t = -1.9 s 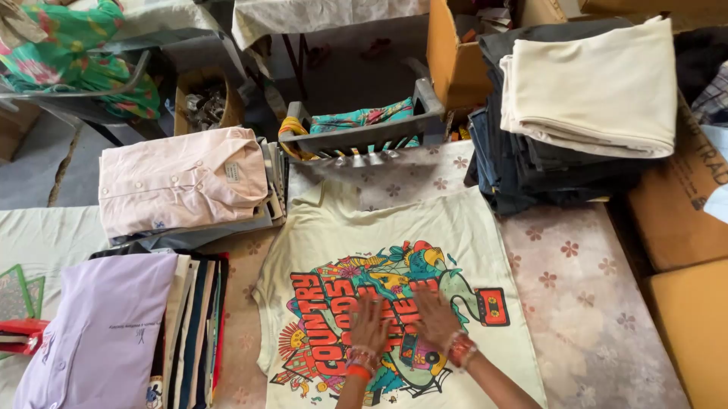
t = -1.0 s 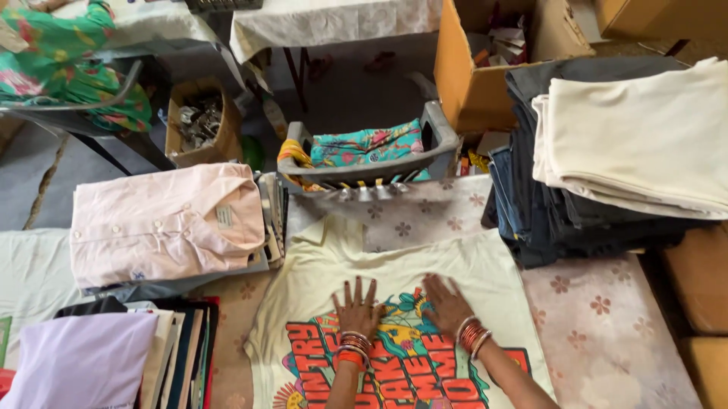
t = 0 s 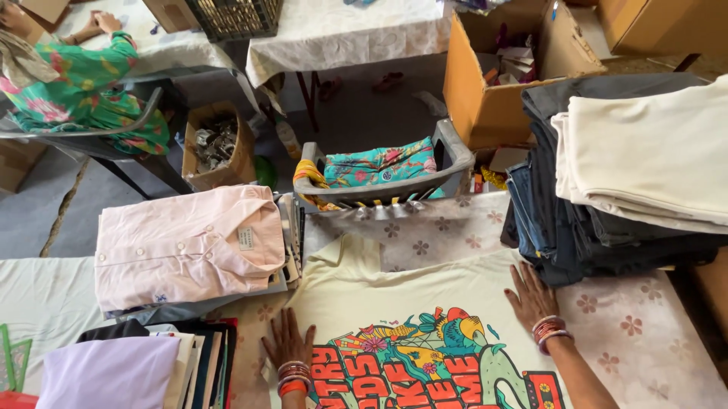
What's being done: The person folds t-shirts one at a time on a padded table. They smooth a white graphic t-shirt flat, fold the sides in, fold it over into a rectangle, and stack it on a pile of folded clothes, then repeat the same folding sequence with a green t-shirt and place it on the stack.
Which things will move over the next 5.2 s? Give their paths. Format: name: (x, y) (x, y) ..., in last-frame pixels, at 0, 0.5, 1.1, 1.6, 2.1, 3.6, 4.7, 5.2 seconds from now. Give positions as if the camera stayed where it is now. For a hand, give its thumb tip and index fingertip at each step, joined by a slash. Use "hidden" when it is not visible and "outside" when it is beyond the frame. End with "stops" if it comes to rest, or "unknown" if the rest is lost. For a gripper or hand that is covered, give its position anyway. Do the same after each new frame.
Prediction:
left hand: (316, 325)/(289, 306) (378, 369)/(353, 343) outside outside outside outside outside unknown
right hand: (502, 291)/(509, 263) (466, 366)/(479, 333) outside outside outside outside outside outside

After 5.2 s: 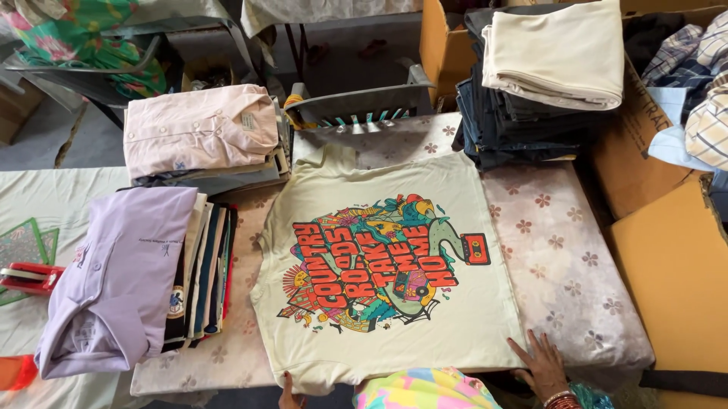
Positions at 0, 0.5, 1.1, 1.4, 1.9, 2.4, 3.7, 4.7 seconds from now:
pale cream graphic t-shirt: (381, 265) (386, 265) (376, 239) (382, 224) (368, 204) (380, 215) (389, 252) (384, 249)
right hand: (514, 373)/(508, 335) (530, 362)/(521, 350) (517, 286)/(515, 281) (501, 237)/(506, 231) (508, 271)/(521, 263) (500, 271)/(515, 258) (512, 303)/(515, 304) (520, 304)/(523, 309)

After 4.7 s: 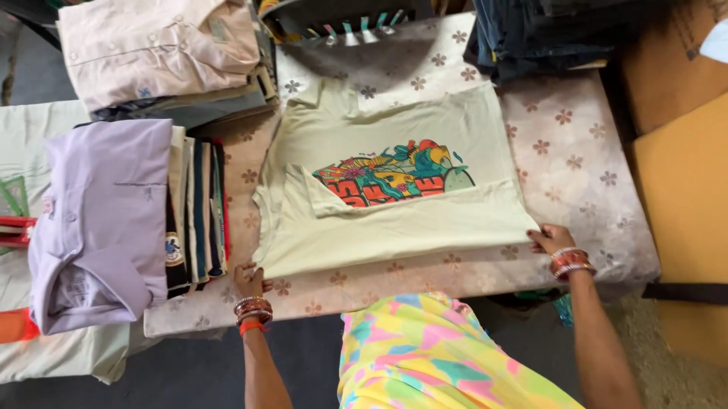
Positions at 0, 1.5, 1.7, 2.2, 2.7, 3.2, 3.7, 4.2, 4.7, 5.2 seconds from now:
pale cream graphic t-shirt: (389, 184) (394, 183) (394, 183) (394, 183) (394, 183) (391, 189) (402, 187) stops
left hand: (261, 267)/(255, 263) (294, 251)/(272, 237) (288, 249)/(267, 236) (378, 246)/(357, 221) (297, 245)/(276, 228) (316, 241)/(308, 231) (290, 243)/(316, 238) (282, 240)/(271, 236) (327, 233)/(310, 215) (315, 160)/(303, 136)
right hand: (528, 232)/(530, 236) (506, 219)/(524, 193) (507, 219)/(523, 193) (411, 252)/(413, 220) (498, 206)/(517, 181) (347, 223)/(338, 210) (359, 233)/(348, 236) (342, 262)/(328, 243) (363, 272)/(348, 250) (468, 146)/(447, 121)

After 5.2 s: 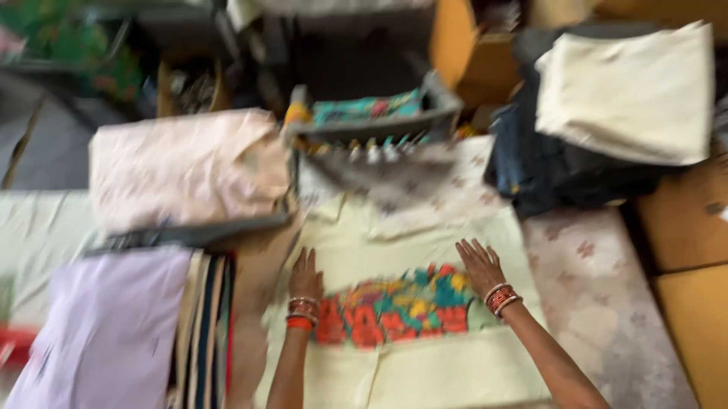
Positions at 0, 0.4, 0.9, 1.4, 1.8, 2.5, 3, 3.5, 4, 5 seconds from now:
pale cream graphic t-shirt: (404, 312) (404, 312) (407, 326) (410, 344) (409, 351) (420, 356) (421, 364) stops
left hand: (321, 273)/(312, 249) (344, 235)/(323, 204) (331, 236)/(326, 225) (313, 320)/(315, 306) (311, 358)/(317, 344) (275, 319)/(266, 311) (273, 303)/(265, 295) (358, 317)/(333, 290) (301, 301)/(267, 287) (320, 328)/(305, 310)
right hand: (479, 271)/(457, 244) (493, 236)/(473, 218) (498, 241)/(493, 235) (524, 303)/(528, 297) (536, 331)/(536, 325) (533, 368)/(538, 353) (525, 378)/(534, 355) (417, 338)/(427, 303) (521, 294)/(542, 273) (408, 383)/(379, 382)

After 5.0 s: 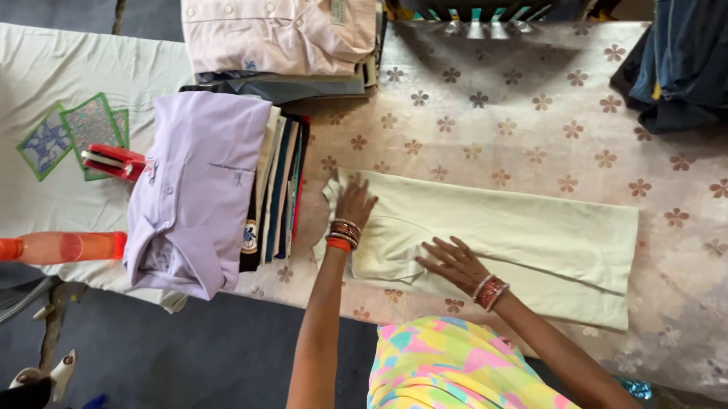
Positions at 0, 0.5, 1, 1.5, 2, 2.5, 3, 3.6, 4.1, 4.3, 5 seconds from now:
pale cream graphic t-shirt: (483, 248) (478, 252) (469, 245) (470, 243) (470, 243) (470, 243) (470, 243) (470, 243) (470, 243) (461, 246) (441, 248)
left hand: (374, 199)/(362, 180) (342, 197)/(352, 197) (364, 216)/(360, 203) (376, 201)/(362, 182) (380, 205)/(368, 180) (380, 204)/(366, 179) (396, 203)/(382, 176) (445, 239)/(438, 209) (450, 237)/(443, 207) (456, 244)/(448, 215) (460, 247)/(477, 243)
right hand: (449, 262)/(422, 254) (422, 220)/(425, 220) (426, 217)/(441, 203) (406, 219)/(412, 193) (391, 229)/(396, 200) (562, 226)/(595, 204) (577, 231)/(610, 212) (573, 246)/(607, 231) (590, 264)/(617, 259) (591, 256)/(619, 256) (552, 237)/(555, 218)

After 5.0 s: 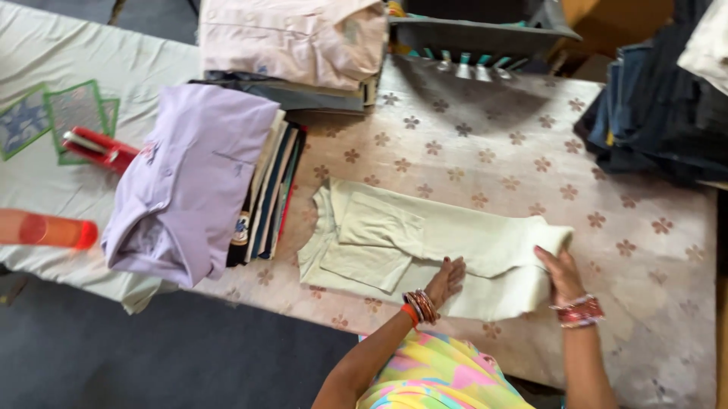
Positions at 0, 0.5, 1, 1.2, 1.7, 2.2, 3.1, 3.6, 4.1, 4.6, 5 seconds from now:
pale cream graphic t-shirt: (435, 252) (376, 243) (367, 231) (367, 231) (375, 231) (459, 239) (454, 239) stops
left hand: (447, 258)/(461, 257) (351, 304)/(369, 303) (365, 313)/(369, 316) (405, 298)/(399, 310) (425, 287)/(434, 306) (511, 309)/(515, 333) (414, 275)/(404, 242) (441, 210)/(439, 184) (418, 178)/(415, 158) (417, 262)/(412, 233) (402, 246)/(396, 230)
right hand: (533, 251)/(534, 236) (340, 236)/(354, 208) (331, 232)/(329, 218) (410, 192)/(416, 179) (436, 200)/(443, 192) (534, 209)/(543, 200) (483, 285)/(505, 260) (477, 222)/(491, 199) (508, 202)/(533, 188) (488, 284)/(515, 267) (492, 260)/(515, 257)

